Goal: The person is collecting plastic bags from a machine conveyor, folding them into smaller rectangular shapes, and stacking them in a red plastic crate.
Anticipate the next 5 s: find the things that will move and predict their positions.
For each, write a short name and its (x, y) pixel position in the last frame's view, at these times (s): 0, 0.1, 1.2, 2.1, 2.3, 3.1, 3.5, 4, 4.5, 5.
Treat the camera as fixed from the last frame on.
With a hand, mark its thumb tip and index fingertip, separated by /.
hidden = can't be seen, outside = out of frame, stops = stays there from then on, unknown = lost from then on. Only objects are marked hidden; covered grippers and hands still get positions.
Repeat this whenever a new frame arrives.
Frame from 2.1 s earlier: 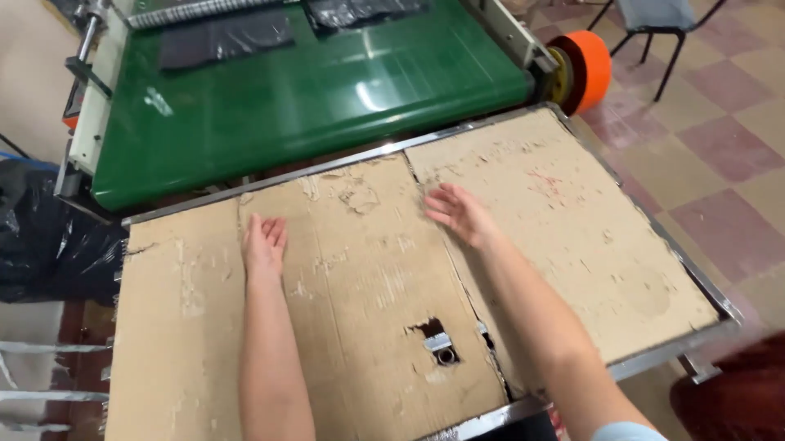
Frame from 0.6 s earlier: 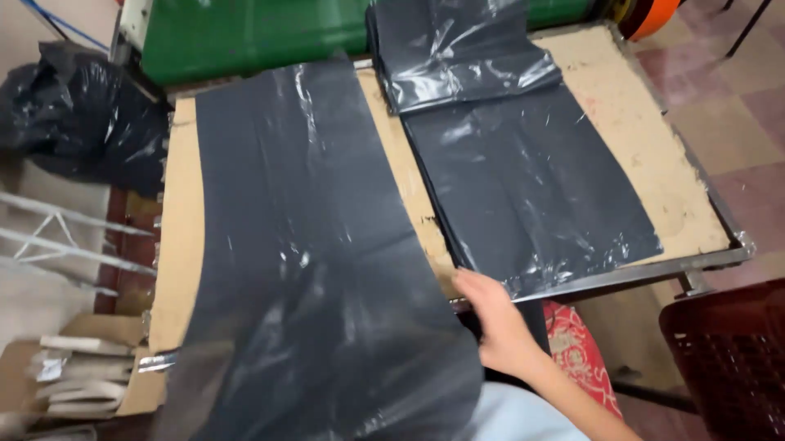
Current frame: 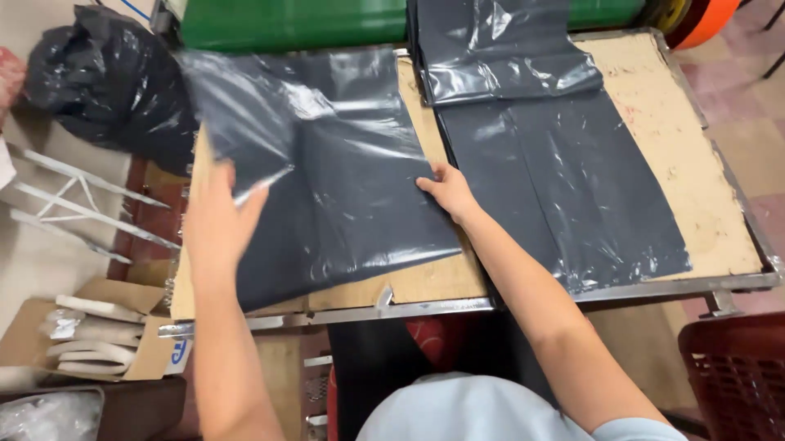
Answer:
black plastic bag bundle: (329, 178) (337, 181) (331, 188) (332, 225) (337, 226) (350, 226) (365, 225) (304, 247) (303, 236) (303, 236)
left hand: (266, 189)/(233, 176) (261, 224)/(225, 223) (355, 195)/(343, 175) (227, 202)/(225, 204) (307, 201)/(285, 177) (306, 314)/(297, 310) (294, 208)/(319, 234) (272, 238)/(248, 224) (483, 288)/(509, 249) (502, 244)/(516, 239)
right hand: (415, 185)/(420, 178) (414, 187)/(423, 175) (366, 90)/(374, 68) (417, 244)/(415, 233) (339, 223)/(343, 190) (349, 305)/(334, 265) (397, 275)/(406, 280) (464, 310)/(439, 310) (524, 294)/(499, 299) (505, 305)/(492, 304)

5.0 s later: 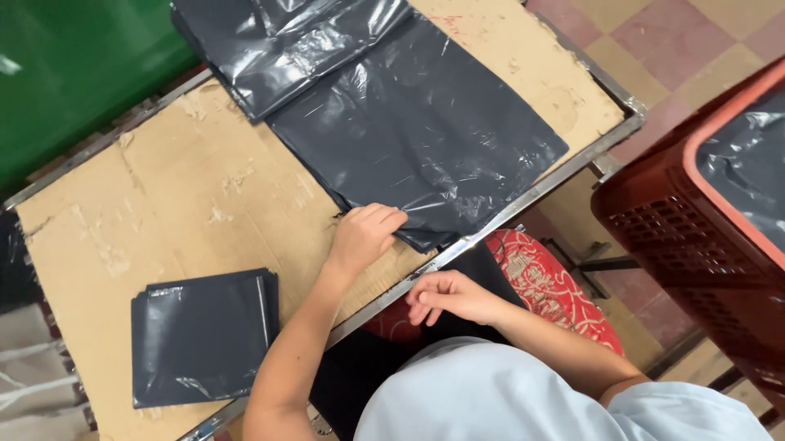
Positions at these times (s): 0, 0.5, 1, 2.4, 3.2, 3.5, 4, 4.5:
black plastic bag bundle: (392, 116) (440, 240) (392, 123) (365, 153) (400, 193) (394, 190) (391, 194) (392, 218)
left hand: (395, 230)/(405, 218) (459, 407)/(482, 408) (188, 92)/(218, 86) (343, 153)/(344, 141) (297, 191)/(264, 186) (373, 186)/(348, 159) (369, 290)/(352, 273) (358, 194)/(375, 210)
right hand: (420, 294)/(410, 298) (610, 231)/(591, 208) (501, 71)/(508, 68) (360, 28)/(367, 23) (481, 139)/(469, 140) (349, 186)/(349, 149) (402, 215)/(390, 178) (452, 252)/(446, 257)

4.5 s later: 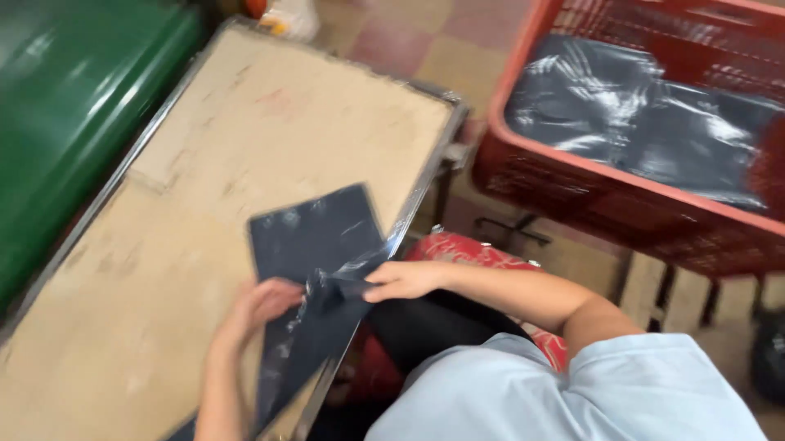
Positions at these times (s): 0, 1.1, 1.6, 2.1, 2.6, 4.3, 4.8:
black plastic bag bundle: (313, 288) (322, 248) (312, 287) outside outside (705, 135) (699, 136)
left hand: (267, 285)/(294, 288) (257, 272)/(253, 286) (266, 343)/(249, 353) outside outside unknown
right hand: (368, 297)/(369, 302) (368, 250)/(378, 247) (327, 259)/(314, 201) outside outside (747, 144)/(747, 141) (723, 169)/(734, 173)

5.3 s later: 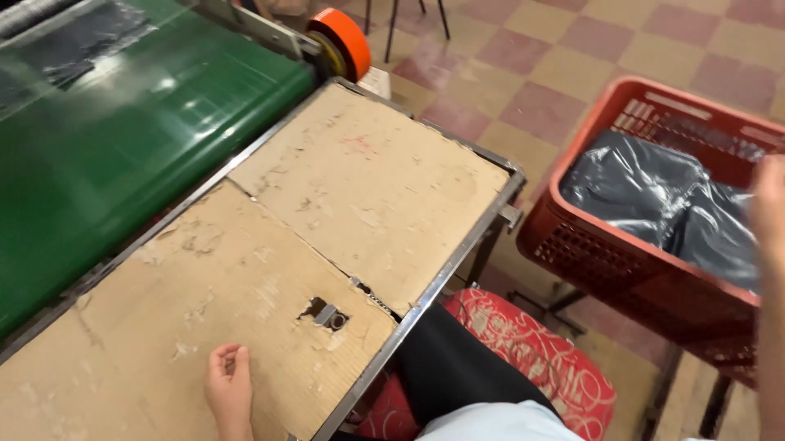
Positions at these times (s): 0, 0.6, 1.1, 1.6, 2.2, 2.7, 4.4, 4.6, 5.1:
left hand: (242, 350)/(237, 349) (245, 350)/(239, 347) (246, 349)/(243, 349) (248, 349)/(243, 349) (213, 323)/(214, 322) (97, 287)/(112, 292) unknown
right hand: (737, 157)/(739, 142) (359, 252)/(353, 223) (359, 248)/(355, 220) (360, 249)/(356, 221) (309, 231)/(307, 215) (252, 173)/(248, 183) outside (278, 373)/(279, 368) (257, 355)/(260, 316)

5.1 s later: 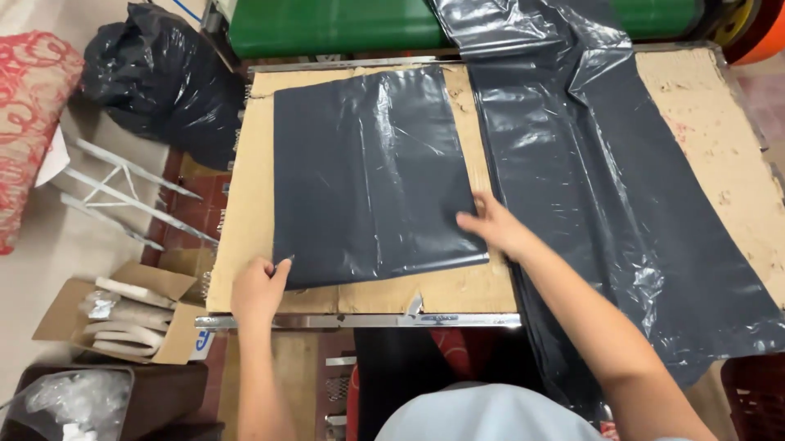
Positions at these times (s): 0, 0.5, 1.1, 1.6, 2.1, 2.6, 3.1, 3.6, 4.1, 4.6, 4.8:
black plastic bag bundle: (374, 178) (372, 202) (373, 207) (370, 233) (367, 251) (378, 265) (407, 238) (338, 250) stops
black plastic bag bundle: (601, 190) (601, 190) (601, 190) (601, 190) (601, 190) (601, 190) (601, 190) (601, 190) (584, 205) (574, 293) (565, 172)
left hand: (290, 260)/(276, 276) (304, 277)/(282, 282) (381, 208)/(376, 198) (232, 191)/(288, 193) (306, 284)/(283, 259) (359, 373)/(347, 362) (345, 234)/(342, 237) (409, 292)/(401, 241) (564, 312)/(575, 313) (584, 367)/(633, 373) (503, 82)/(489, 83)
right hand: (451, 216)/(467, 191) (476, 273)/(486, 224) (411, 121)/(417, 85) (434, 172)/(436, 170) (469, 284)/(454, 267) (379, 355)/(363, 328) (459, 257)/(440, 265) (504, 383)/(497, 380) (553, 361)/(557, 369) (777, 393)/outside (734, 179)/(735, 161)

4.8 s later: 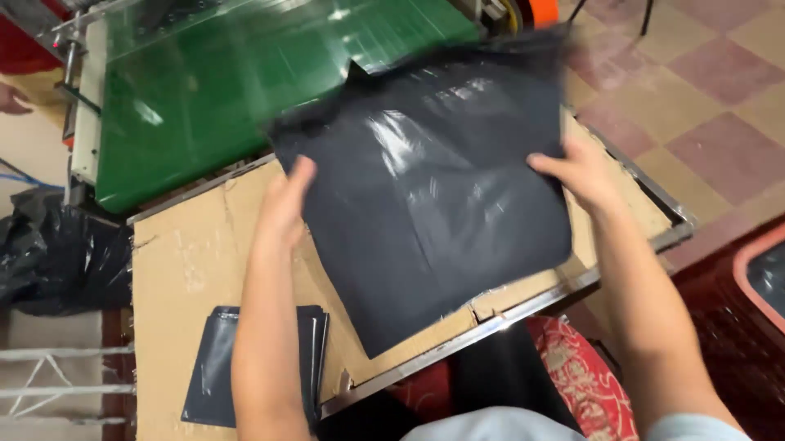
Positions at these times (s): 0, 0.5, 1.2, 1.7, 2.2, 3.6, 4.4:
black plastic bag bundle: (435, 196) (413, 208) (422, 213) (419, 234) (427, 264) (437, 271) (526, 234)
left hand: (312, 166)/(313, 165) (363, 287)/(331, 274) (407, 280)/(386, 261) (431, 221)/(416, 201) (366, 234)/(357, 230) (378, 353)/(376, 350) (442, 212)/(444, 234)
right hand: (535, 162)/(533, 146) (483, 181)/(498, 159) (495, 194)/(506, 167) (431, 136)/(447, 123) (485, 192)/(488, 184) (541, 298)/(519, 281) (566, 272)/(558, 274)

